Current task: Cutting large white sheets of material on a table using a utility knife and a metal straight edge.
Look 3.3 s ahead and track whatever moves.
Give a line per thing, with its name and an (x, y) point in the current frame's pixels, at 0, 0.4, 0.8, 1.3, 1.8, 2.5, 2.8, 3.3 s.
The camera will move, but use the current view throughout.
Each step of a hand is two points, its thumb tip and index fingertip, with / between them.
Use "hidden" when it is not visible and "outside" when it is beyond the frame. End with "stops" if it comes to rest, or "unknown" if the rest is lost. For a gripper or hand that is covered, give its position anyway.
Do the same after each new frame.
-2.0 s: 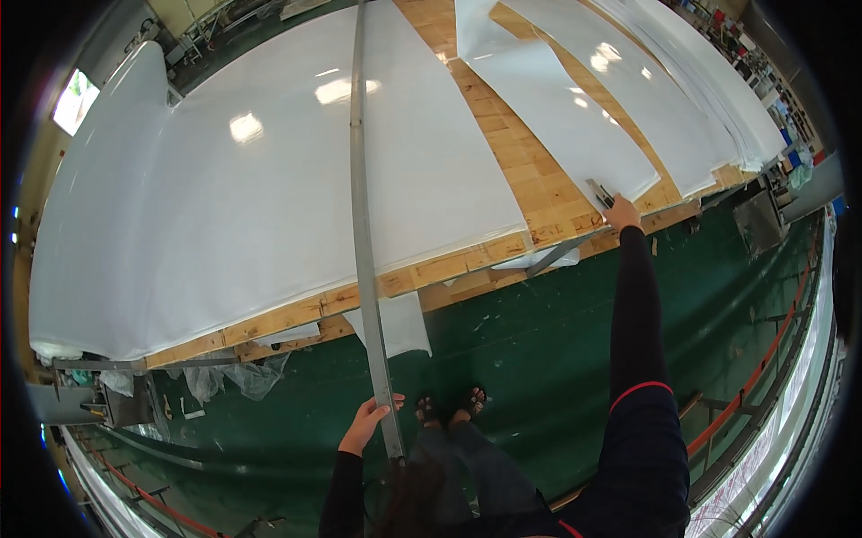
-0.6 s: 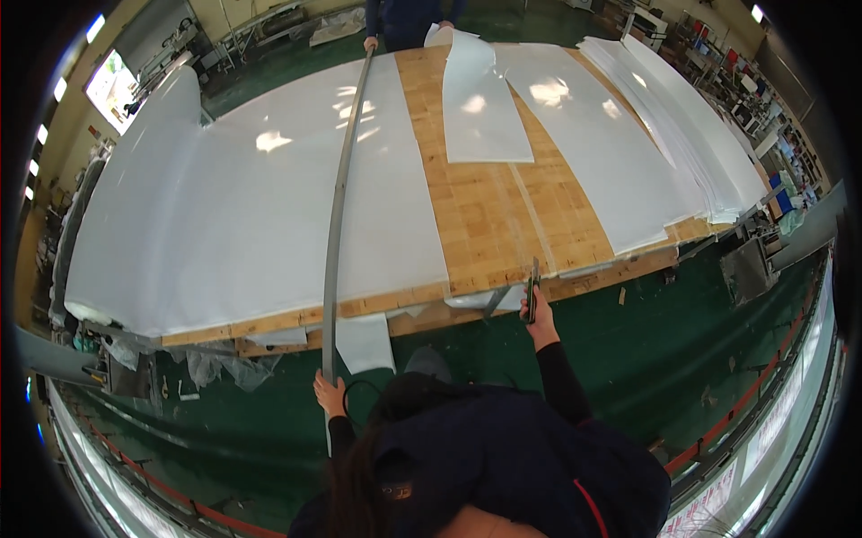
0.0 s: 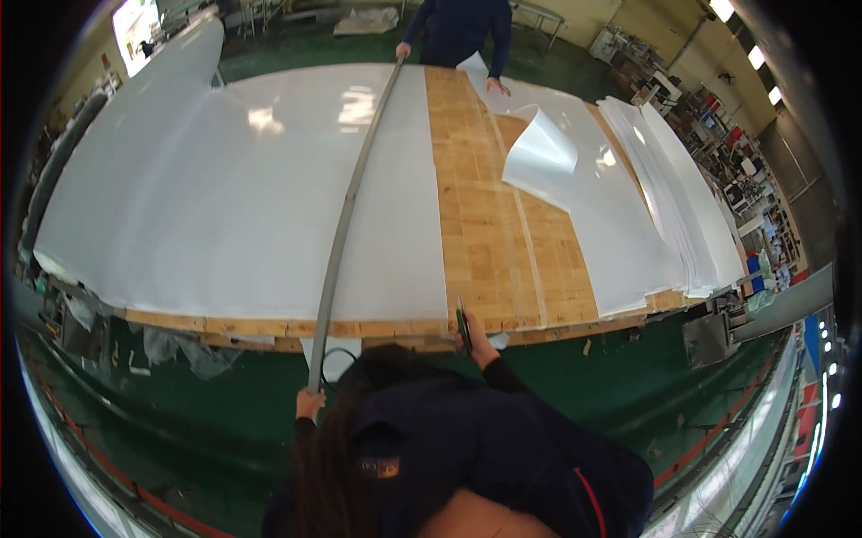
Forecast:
green utility knife: (463, 327) (427, 284) (414, 289) (419, 319) (392, 383) (351, 403) stops
long metal straight edge: (347, 204) (334, 223) (337, 233) (347, 250) (350, 270) (322, 292) (320, 296) (327, 276)
left hand: (320, 396)/(319, 395) (319, 393)/(314, 389) (320, 428)/(302, 424) (336, 454)/(319, 445) (362, 448)/(358, 443) (362, 459)/(357, 447) (362, 462)/(356, 449) (356, 448)/(354, 429)
right hand: (461, 309)/(455, 325) (429, 271)/(427, 293) (414, 277)/(416, 296) (417, 313)/(416, 326) (379, 392)/(383, 383) (339, 404)/(346, 404) (338, 407)/(344, 407) (338, 409)/(355, 394)

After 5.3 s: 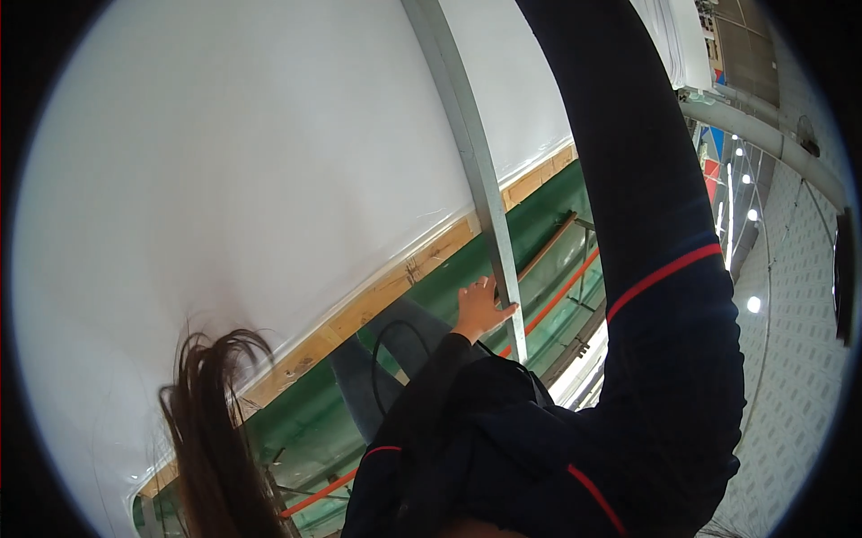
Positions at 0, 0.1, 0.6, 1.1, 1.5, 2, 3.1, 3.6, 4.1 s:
green utility knife: hidden hidden hidden hidden hidden hidden hidden (398, 3) (472, 192)
long metal straight edge: (461, 101) (448, 96) (410, 52) (428, 94) (438, 88) outside outside outside (426, 70)
left hand: (515, 308)/(494, 283) (511, 306)/(490, 285) (505, 313)/(490, 284) (504, 316)/(500, 287) (509, 311)/(500, 290) (508, 310)/(494, 288) (510, 308)/(495, 283) (508, 302)/(489, 269) (508, 295)/(487, 256)

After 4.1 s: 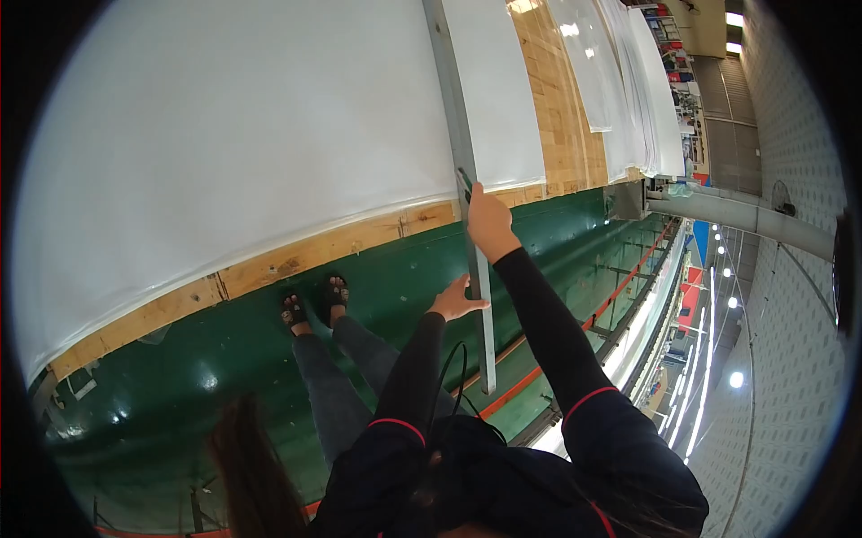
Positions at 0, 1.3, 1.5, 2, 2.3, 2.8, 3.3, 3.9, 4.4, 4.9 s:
green utility knife: (467, 186) (498, 225) (498, 225) (498, 223) (501, 225) (490, 232) (484, 186) outside outside outside
long metal straight edge: (450, 87) (443, 48) (437, 45) (443, 45) (448, 49) (431, 46) (417, 77) (434, 86) (450, 76) (385, 74)
left hand: (489, 305)/(473, 275) (482, 296)/(466, 274) (482, 295)/(466, 274) (482, 296)/(466, 273) (483, 298)/(471, 276) (481, 311)/(473, 293) (481, 326)/(477, 317) (485, 329)/(479, 315) (495, 322)/(494, 304) (460, 337)/(465, 329)
right hand: (478, 200)/(479, 197) (480, 231)/(485, 228) unknown

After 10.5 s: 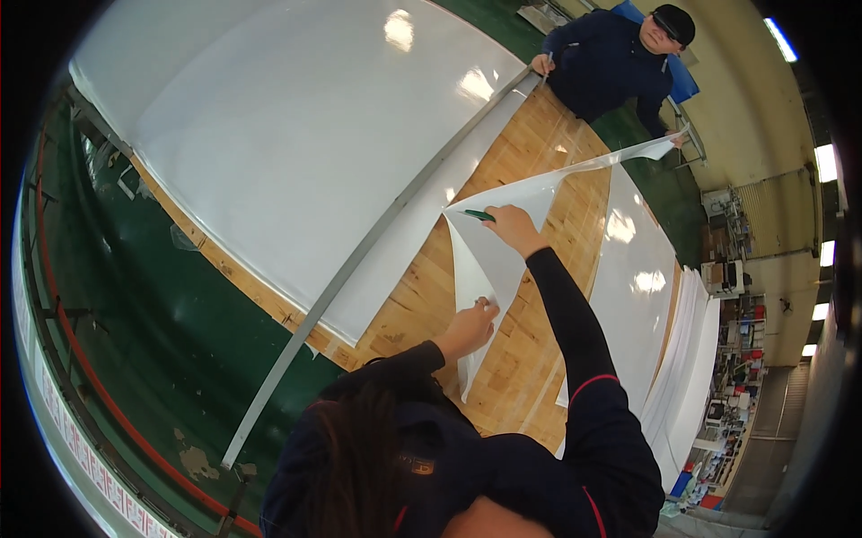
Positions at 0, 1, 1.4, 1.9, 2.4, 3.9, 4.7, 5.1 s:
green utility knife: (480, 215) (452, 199) (465, 190) (586, 298) (528, 440) (618, 406) (603, 407) (607, 451)
glossy white sheet strip: (498, 242) (495, 230) (521, 238) (534, 242) (545, 263) (619, 320) (634, 323) (646, 348)
left hand: (489, 324)/(493, 310) (504, 321)/(507, 309) (519, 362)/(528, 351) (430, 322)/(433, 307) (434, 340)/(432, 328) (557, 385)/(551, 378) (570, 372)/(567, 361) (598, 399)/(596, 388)
right hand: (485, 219)/(489, 212) (460, 205)/(463, 194) (474, 194)/(476, 184) (600, 289)/(575, 295) (536, 431)/(524, 434) (611, 406)/(613, 406) (597, 406)/(597, 405) (603, 446)/(601, 448)

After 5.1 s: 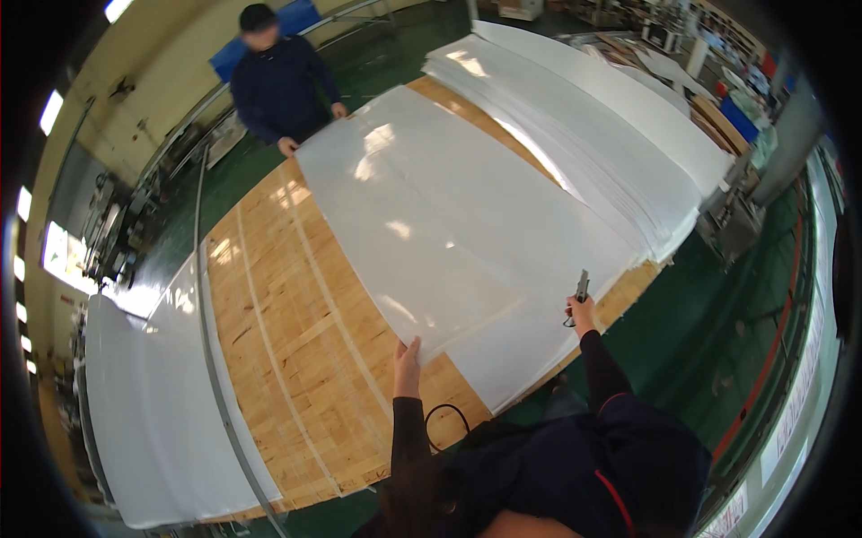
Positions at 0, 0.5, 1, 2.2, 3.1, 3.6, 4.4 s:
green utility knife: (579, 293) (614, 270) (531, 336) (531, 336) (545, 187) (592, 289) (657, 285)
glossy white sheet strip: (391, 229) (453, 236) (452, 238) (516, 201) (542, 179) (515, 123) (617, 138)
left hand: (417, 336)/(412, 327) (493, 386)/(481, 386) (475, 395)/(456, 392) (526, 329)/(511, 329) (557, 304)/(546, 302) (628, 100)/(603, 91) (630, 229)/(618, 226)
right hand: (569, 296)/(572, 297) (608, 279)/(612, 276) (540, 310)/(546, 290) (603, 263)/(603, 261) (552, 185)/(552, 184) (584, 272)/(585, 275) (671, 282)/(671, 284)

